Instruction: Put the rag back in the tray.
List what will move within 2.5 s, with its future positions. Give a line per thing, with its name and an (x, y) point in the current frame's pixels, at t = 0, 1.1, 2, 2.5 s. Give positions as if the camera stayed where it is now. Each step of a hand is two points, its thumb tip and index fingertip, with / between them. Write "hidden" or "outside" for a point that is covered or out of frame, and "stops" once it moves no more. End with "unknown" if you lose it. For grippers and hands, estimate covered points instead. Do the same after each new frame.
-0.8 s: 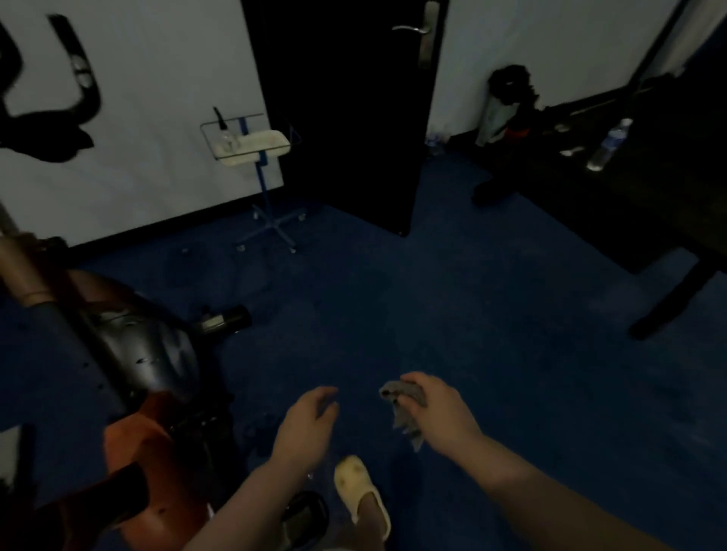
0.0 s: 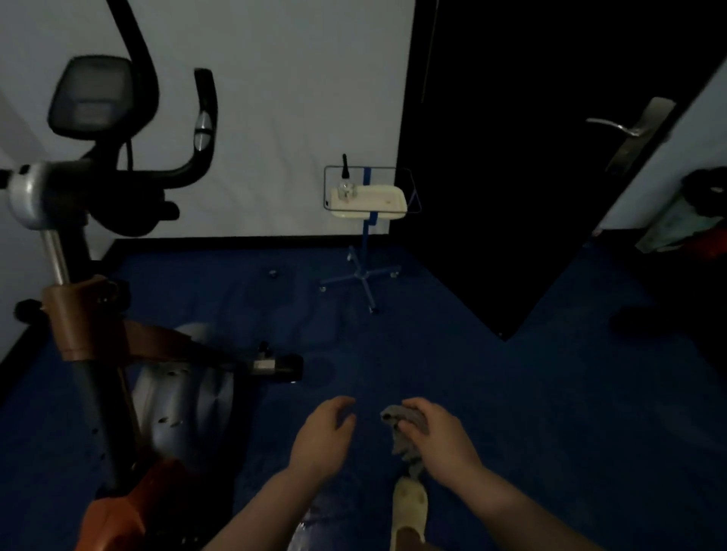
gray cloth rag: (404, 433) (388, 221) (374, 195) (373, 188)
left hand: (352, 415)/(352, 396) (344, 210)/(344, 206) (354, 190)/(353, 189) (349, 180)/(349, 179)
right hand: (401, 416)/(402, 398) (386, 213)/(386, 210) (374, 193)/(377, 193) (374, 184)/(376, 184)

